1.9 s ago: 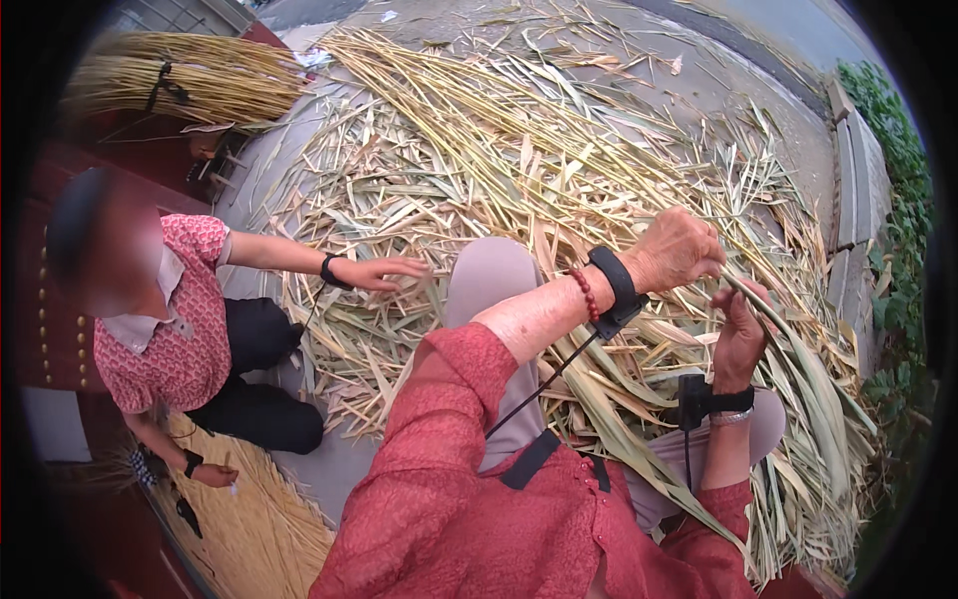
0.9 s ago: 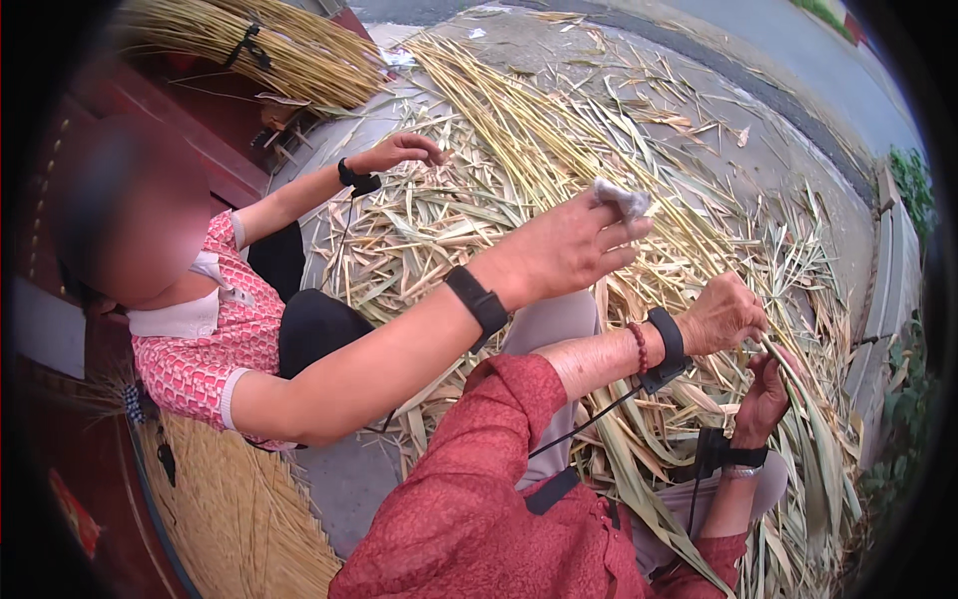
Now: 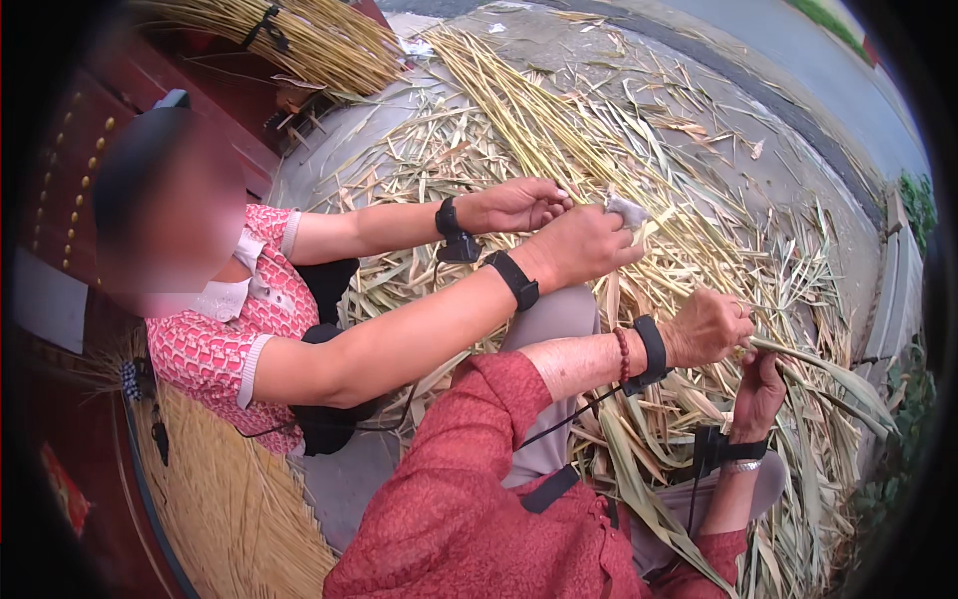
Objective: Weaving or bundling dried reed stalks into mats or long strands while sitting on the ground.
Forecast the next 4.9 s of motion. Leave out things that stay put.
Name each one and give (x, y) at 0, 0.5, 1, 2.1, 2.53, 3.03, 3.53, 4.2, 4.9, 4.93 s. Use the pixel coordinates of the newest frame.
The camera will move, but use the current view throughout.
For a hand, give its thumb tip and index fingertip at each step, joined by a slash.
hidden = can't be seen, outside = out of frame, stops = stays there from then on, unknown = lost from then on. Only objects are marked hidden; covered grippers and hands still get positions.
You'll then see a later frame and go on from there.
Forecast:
reed stalk with green leaves: (753, 343) (751, 344) (754, 356) (750, 353) (744, 354) (741, 355) (724, 356) (728, 359) (754, 338) (757, 337)
long green reed leaf: (831, 371) (818, 353) (845, 364) (850, 332) (845, 325) (842, 328) (791, 229) hidden hidden hidden
left hand: (742, 345)/(735, 334) (741, 341)/(735, 331) (748, 351)/(736, 341) (742, 340)/(738, 346) (740, 341)/(735, 351) (739, 342)/(734, 351) (717, 282)/(715, 294) (641, 366)/(645, 358) (627, 362)/(632, 366) (626, 363)/(631, 365)
right hand: (773, 356)/(768, 343) (775, 352)/(770, 342) (776, 361)/(772, 358) (769, 355)/(767, 353) (766, 357)/(764, 355) (764, 358)/(761, 358) (761, 366)/(758, 365) (786, 378)/(782, 380) (814, 387)/(810, 384) (818, 390)/(815, 386)

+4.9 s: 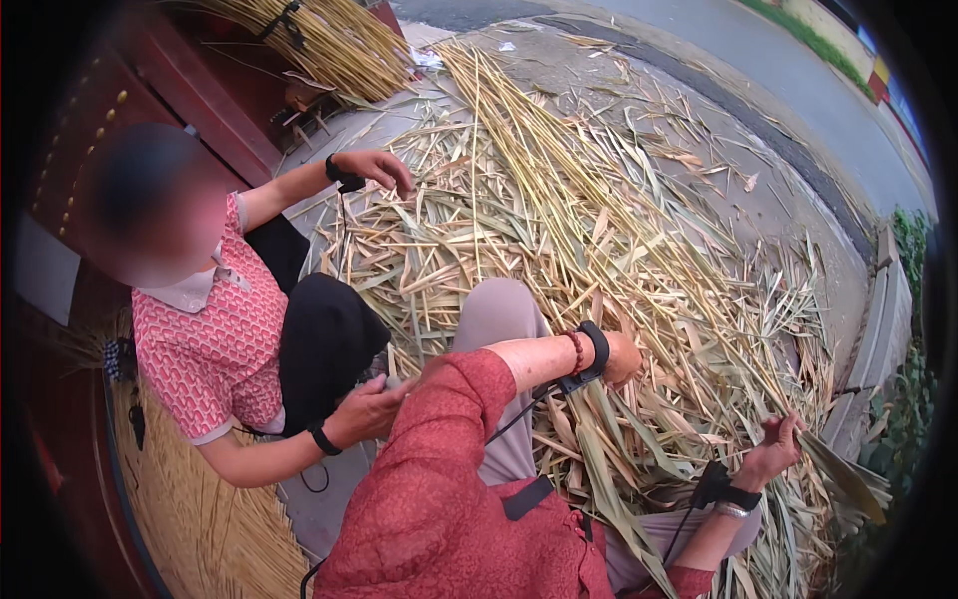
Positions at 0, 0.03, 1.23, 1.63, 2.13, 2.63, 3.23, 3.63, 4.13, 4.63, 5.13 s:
reed stalk with green leaves: (733, 364) (737, 363) (699, 399) (667, 392) (733, 372) hidden hidden hidden hidden hidden hidden
left hand: (607, 381)/(612, 385) (606, 383)/(611, 385) (614, 379)/(622, 374) (621, 383)/(628, 378) (630, 398)/(641, 390) (642, 401)/(635, 396) (660, 385)/(655, 382) (670, 364)/(664, 360) (666, 371)/(667, 367) (657, 373)/(660, 369) (653, 370)/(657, 364)
right hand: (791, 413)/(788, 410) (796, 416)/(793, 413) (722, 454)/(714, 446) (681, 431)/(668, 426) (754, 402)/(752, 398) (783, 418)/(789, 404) (782, 425)/(784, 423) (757, 384)/(757, 386) (720, 382)/(720, 376) (739, 354)/(747, 335) (728, 358)/(732, 350)

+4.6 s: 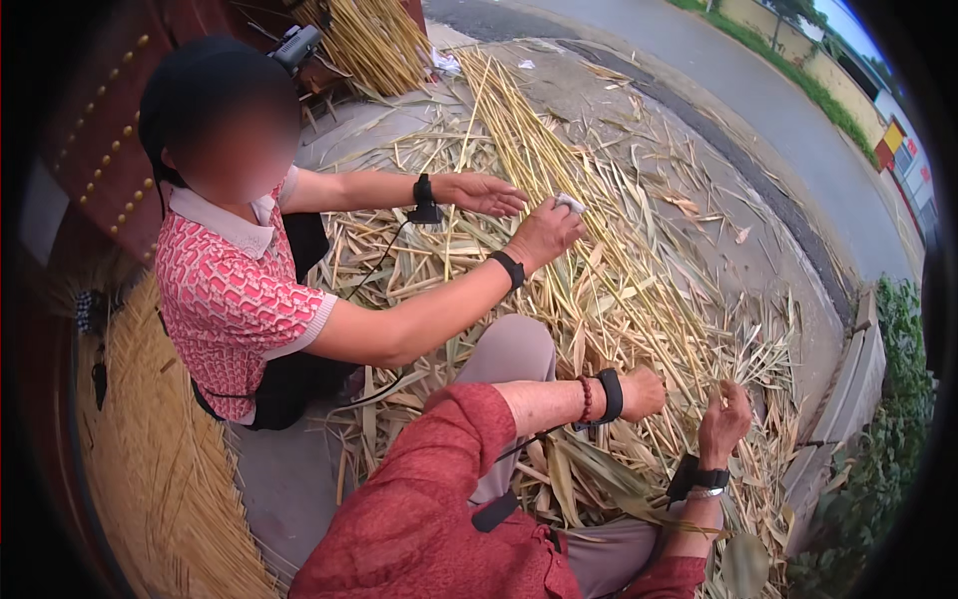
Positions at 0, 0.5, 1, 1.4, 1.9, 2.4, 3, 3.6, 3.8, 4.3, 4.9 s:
bare yellow reed stalk: hidden (568, 291) (568, 291) (568, 291) (568, 291) (568, 291) (568, 291) (568, 291) (568, 291) (672, 329) (668, 350)
right hand: (719, 398)/(728, 380) (707, 401)/(712, 393) (697, 405)/(701, 396) (688, 408)/(695, 397) (641, 422)/(663, 388) (620, 433)/(641, 397) (618, 433)/(635, 412) (590, 464)/(588, 435) (576, 474)/(569, 450) (638, 404)/(647, 396) (659, 391)/(664, 376)

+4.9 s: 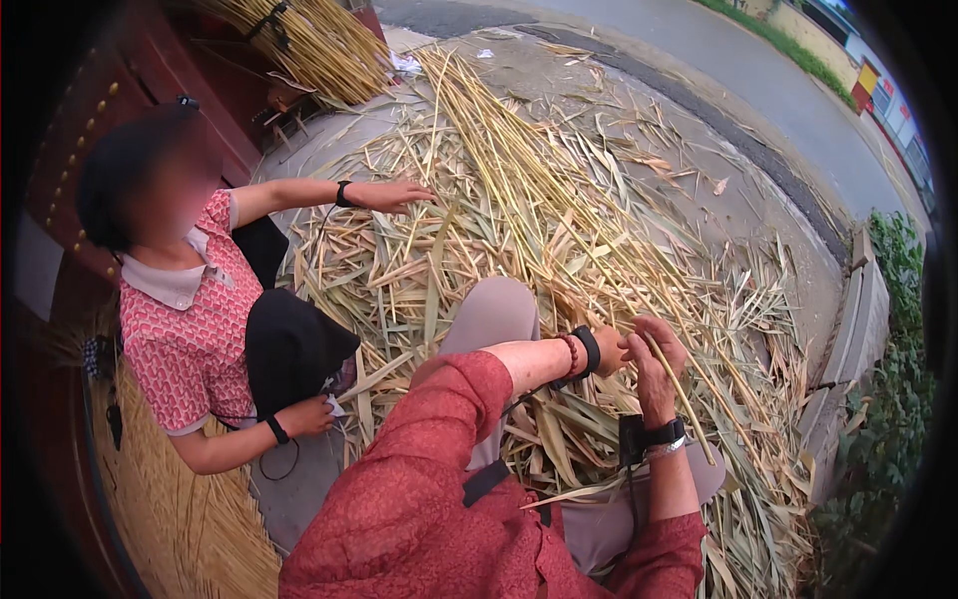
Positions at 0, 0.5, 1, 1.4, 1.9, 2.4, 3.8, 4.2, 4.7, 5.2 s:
bare yellow reed stalk: (606, 277) (591, 261) (561, 259) (563, 262) hidden hidden (609, 267) (611, 266) (623, 276) (662, 303)
left hand: (612, 368)/(618, 363) (607, 361)/(620, 357) (580, 310)/(581, 295) (541, 244)/(548, 236) (552, 243)/(557, 235) (554, 242)/(558, 237) (484, 313)/(490, 313) (499, 273)/(507, 273) (569, 261)/(584, 256) (640, 289)/(650, 289)
right hand: (632, 336)/(636, 321) (634, 329)/(638, 313) (647, 331)/(650, 313) (668, 328)/(671, 309) (674, 324)/(678, 308) (673, 332)/(682, 315) (710, 338)/(698, 332) (690, 335)/(683, 327) (692, 338)/(681, 336) (714, 351)/(699, 345)

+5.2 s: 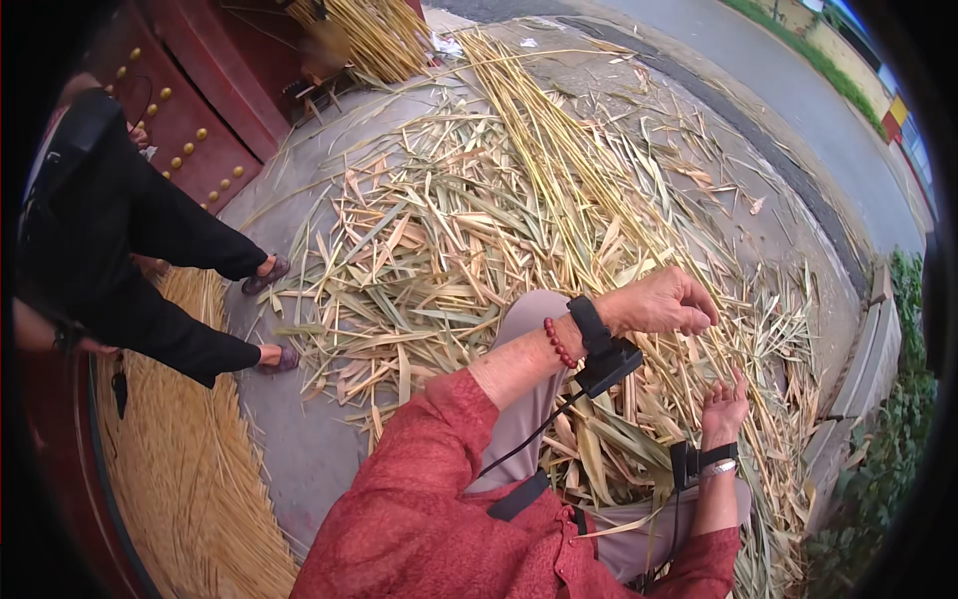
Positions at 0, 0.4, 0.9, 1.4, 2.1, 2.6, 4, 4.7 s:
bare yellow reed stalk: (716, 332) (689, 328) (660, 294) (679, 317) (743, 357) hidden hidden hidden
yellow reed stalk with dry sheaths: hidden hidden hidden hidden hidden (709, 383) (670, 345) (658, 319)
left hand: (705, 323)/(713, 322) (690, 308)/(695, 307) (684, 319)/(690, 318) (674, 306)/(679, 307) (699, 304)/(701, 307) (699, 319)/(707, 320) (650, 316)/(647, 308) (629, 205)/(631, 206)
right hand: (747, 378)/(733, 370) (729, 375)/(719, 372) (706, 351)/(692, 349) (709, 366)/(697, 364) (775, 396)/(772, 397) (740, 447)/(741, 433) (710, 401)/(710, 402) (710, 400)/(711, 402)

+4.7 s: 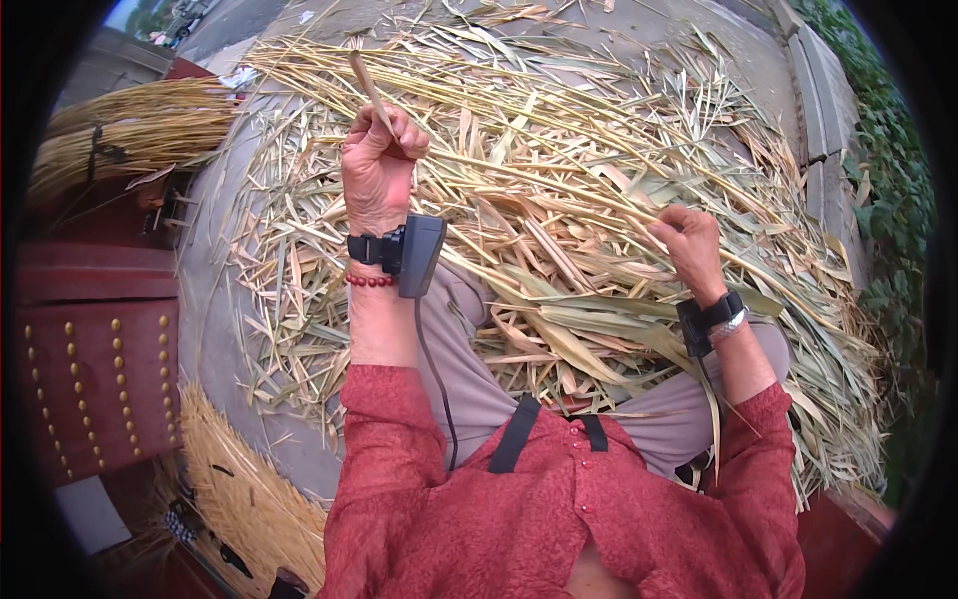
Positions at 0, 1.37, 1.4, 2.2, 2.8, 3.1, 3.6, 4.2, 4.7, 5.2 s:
yellow reed stalk with dry sheaths: (539, 181) (571, 165) (565, 163) (577, 183) (576, 174) (571, 172) (550, 169) (537, 169) (546, 167) (540, 186)
tan reed sheath piece: hidden hidden hidden hidden hidden hidden (424, 79) (295, 136) hidden hidden
left hand: (381, 117)/(389, 113) (437, 130)/(436, 126) (428, 128)/(427, 124) (555, 179)/(551, 171) (523, 158)/(523, 156) (523, 164)/(523, 163) (428, 122)/(430, 119) (321, 143)/(339, 133) (439, 175)/(445, 138) (417, 145)/(417, 143)
right hand: (655, 227)/(659, 228) (684, 215)/(679, 199) (689, 219)/(685, 205) (646, 221)/(649, 205) (658, 207)/(664, 206) (658, 202)/(665, 205) (658, 199)/(667, 204) (667, 199)/(673, 204) (671, 202)/(678, 206) (659, 209)/(666, 213)

